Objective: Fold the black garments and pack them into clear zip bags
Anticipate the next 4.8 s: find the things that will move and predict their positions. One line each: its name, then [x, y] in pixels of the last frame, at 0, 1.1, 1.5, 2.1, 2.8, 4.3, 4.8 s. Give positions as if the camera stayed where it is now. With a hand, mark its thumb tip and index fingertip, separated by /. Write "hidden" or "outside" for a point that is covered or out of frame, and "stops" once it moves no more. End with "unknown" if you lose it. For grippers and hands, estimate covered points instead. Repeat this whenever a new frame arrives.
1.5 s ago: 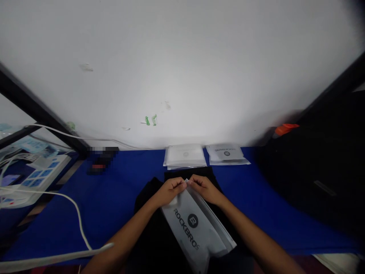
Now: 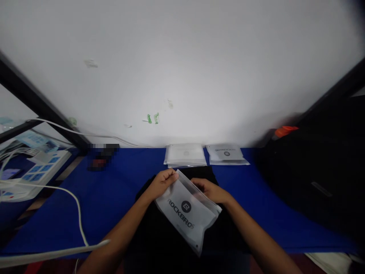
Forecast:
clear ROCKBROS zip bag: [186, 212] [186, 155] stops
black fabric garment: [186, 212] [196, 176] [194, 179] [192, 179] [189, 194] [192, 203] [189, 202]
left hand: [179, 175]/[176, 181] [177, 170]/[177, 172] [170, 165]/[171, 167] [166, 164]/[163, 158] [173, 186]/[176, 171] [164, 179]/[168, 179] [170, 193]/[168, 189]
right hand: [191, 198]/[186, 191] [199, 169]/[198, 167] [199, 175]/[200, 175] [198, 176]/[197, 176] unknown

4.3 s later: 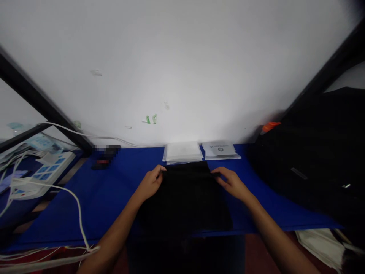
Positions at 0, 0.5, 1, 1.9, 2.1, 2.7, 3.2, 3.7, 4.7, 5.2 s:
clear ROCKBROS zip bag: [221, 151] [221, 151] [221, 151] [206, 164] [193, 197] [189, 215] [175, 187] [187, 203] [183, 160] [184, 155]
black fabric garment: hidden hidden hidden [204, 165] [192, 199] [188, 216] [175, 188] [187, 204] [192, 173] [188, 175]
left hand: [163, 172]/[167, 172] [169, 185]/[167, 181] [166, 210]/[168, 205] [172, 164]/[175, 167] [173, 164]/[176, 166] [183, 177]/[178, 184] [163, 160]/[161, 167] [178, 170]/[177, 178] [166, 159]/[165, 162] [173, 165]/[171, 172]
right hand: [216, 176]/[211, 174] [201, 179]/[199, 175] [214, 169]/[213, 175] [217, 158]/[213, 157] unknown

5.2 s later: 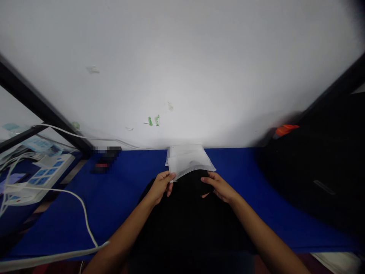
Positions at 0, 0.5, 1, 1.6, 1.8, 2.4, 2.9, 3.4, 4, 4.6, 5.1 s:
clear ROCKBROS zip bag: [189, 161] [187, 157] [186, 153] [187, 157] stops
black fabric garment: [194, 185] [194, 181] [195, 177] [193, 190] [192, 193] [193, 197] [191, 202] [189, 198] [188, 198] [191, 204] [191, 204]
left hand: [177, 173]/[175, 179] [173, 169]/[170, 170] [174, 170]/[169, 160] [185, 192]/[188, 176] [174, 184]/[176, 185] [165, 212]/[173, 205] [163, 209]/[166, 198] [167, 177]/[164, 181] [169, 192]/[167, 190] [168, 233]/[174, 218] [171, 222]/[167, 194]
right hand: [200, 179]/[197, 177] [200, 181]/[197, 180] [202, 174]/[198, 172] [198, 191]/[201, 193] [202, 193]/[205, 194] [211, 194]/[212, 193] [221, 207]/[214, 184] [217, 182]/[211, 178] [205, 189]/[206, 185] [222, 229]/[223, 226] [196, 232]/[203, 202]

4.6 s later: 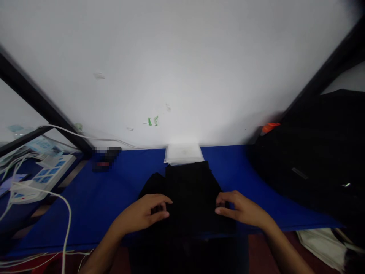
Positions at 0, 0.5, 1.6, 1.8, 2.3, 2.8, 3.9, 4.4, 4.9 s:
left hand: [169, 217]/[173, 205] [170, 212]/[166, 187] [189, 182]/[185, 170] [189, 183]/[184, 170] [188, 180]/[180, 169] [188, 178]/[179, 168] [183, 173]/[176, 164] [177, 169]/[174, 164] [174, 168]/[163, 160]
right hand: [215, 211]/[217, 210] [193, 219]/[199, 193] [191, 185]/[199, 168] [195, 180]/[203, 166] unknown

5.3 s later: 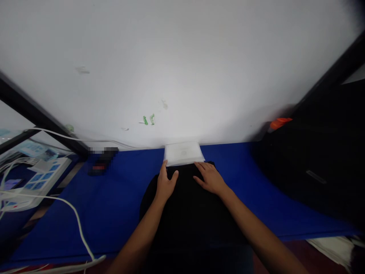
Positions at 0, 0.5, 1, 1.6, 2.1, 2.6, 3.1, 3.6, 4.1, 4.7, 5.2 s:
black fabric garment: [188, 199] [188, 199] [188, 199] [188, 199] [188, 199] [189, 202] [190, 196] [189, 205] [189, 206] [183, 204] [189, 204]
left hand: [176, 170]/[168, 160] [176, 171]/[172, 164] [180, 176]/[176, 167] [166, 189]/[160, 175] [165, 251]/[169, 220] [160, 193]/[163, 183] [168, 182]/[171, 182] [153, 186]/[150, 180] [149, 209]/[147, 216] [144, 190]/[131, 178] [158, 201]/[152, 199]
right hand: [195, 176]/[194, 162] [194, 176]/[194, 162] [194, 175]/[194, 162] [205, 181]/[209, 165] [225, 250]/[214, 224] [219, 185]/[218, 184] [213, 177]/[209, 174] [226, 197]/[223, 193] [228, 193]/[224, 191] stops

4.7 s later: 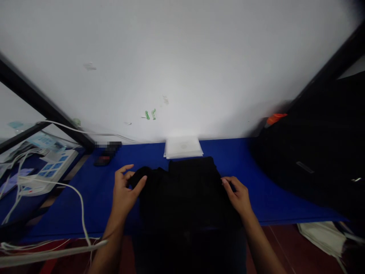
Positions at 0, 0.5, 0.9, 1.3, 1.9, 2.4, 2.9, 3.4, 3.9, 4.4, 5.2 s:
clear ROCKBROS zip bag: [183, 147] [183, 147] [183, 147] [183, 147] [185, 147] [186, 151] [199, 169] [189, 162] [189, 161] [186, 166] [186, 169]
black fabric garment: [182, 194] [188, 194] [193, 192] [201, 192] [201, 192] [199, 192] [198, 198] [198, 190] [197, 191] [196, 192] [198, 195]
left hand: [147, 177]/[134, 166] [159, 188]/[154, 186] [173, 180]/[170, 177] [197, 194]/[202, 187] [181, 155]/[182, 151] [179, 160]/[187, 155] [184, 197]/[205, 176] [185, 180]/[192, 172] [181, 175]/[189, 173] [179, 187]/[202, 173] [183, 191]/[201, 168]
right hand: [224, 181]/[221, 181] [223, 181]/[220, 182] [224, 181]/[220, 182] [220, 189]/[219, 177] [225, 209]/[208, 196] [224, 210]/[203, 198] [206, 199]/[197, 197] [213, 194]/[199, 186] [208, 193]/[197, 189] [201, 185]/[192, 181] [193, 179]/[189, 175]

